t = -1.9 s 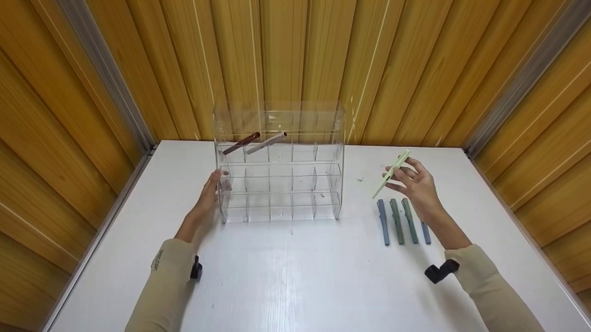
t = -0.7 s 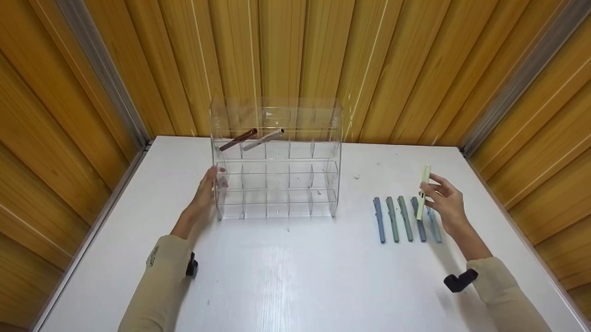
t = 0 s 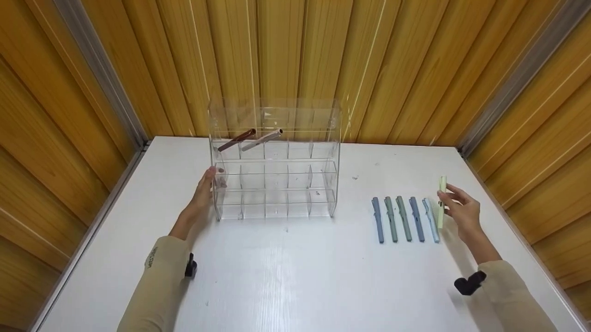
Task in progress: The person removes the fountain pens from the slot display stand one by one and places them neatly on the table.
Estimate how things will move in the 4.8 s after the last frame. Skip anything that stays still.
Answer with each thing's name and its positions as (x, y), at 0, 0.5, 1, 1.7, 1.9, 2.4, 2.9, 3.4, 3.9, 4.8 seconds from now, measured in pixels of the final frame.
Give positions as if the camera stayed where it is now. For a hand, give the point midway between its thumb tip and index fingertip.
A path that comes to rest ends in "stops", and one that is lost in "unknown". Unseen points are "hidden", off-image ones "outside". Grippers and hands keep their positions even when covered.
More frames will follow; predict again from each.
pale green fountain pen: (441, 202) (447, 213) (446, 219) stops
right hand: (445, 191) (447, 202) (446, 208) (446, 211) (447, 211) (450, 212) (458, 212) (446, 206) (431, 198) (391, 194)

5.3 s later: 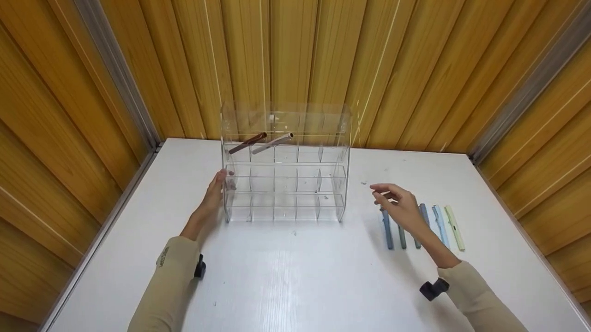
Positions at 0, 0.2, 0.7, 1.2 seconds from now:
right hand: (377, 195) (366, 191) (337, 183) (308, 166)

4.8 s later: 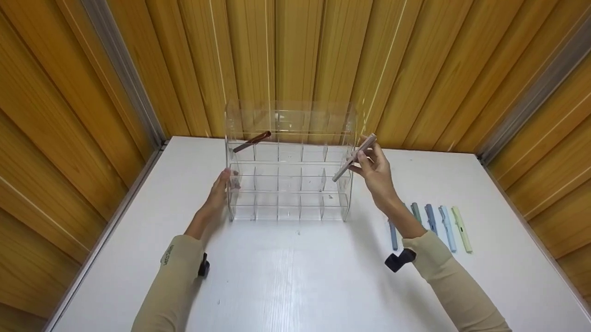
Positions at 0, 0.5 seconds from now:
pinkish gray fountain pen: (355, 158) (371, 167)
right hand: (364, 147) (380, 157)

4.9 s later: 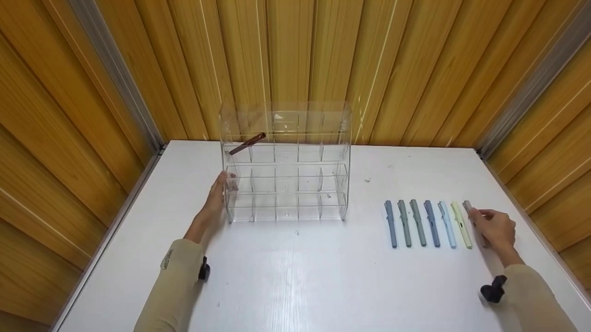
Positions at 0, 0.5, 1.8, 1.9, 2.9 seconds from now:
right hand: (482, 215) (486, 208) (419, 188) (415, 188) (355, 180)

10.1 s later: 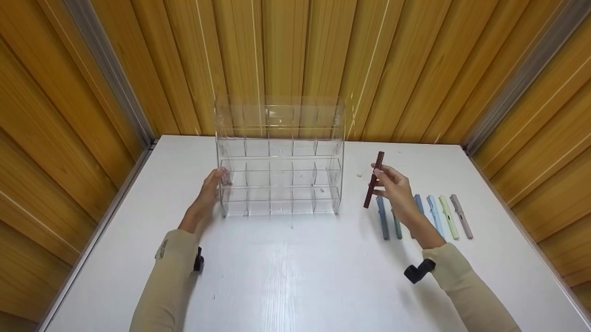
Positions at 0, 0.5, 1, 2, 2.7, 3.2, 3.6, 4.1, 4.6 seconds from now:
dark red fountain pen: (374, 180) (384, 189) (402, 188) (441, 190) (471, 197) (477, 213) (477, 221) (474, 217) (473, 215)
right hand: (379, 170) (389, 180) (408, 179) (445, 180) (470, 187) (482, 203) (480, 210) stops

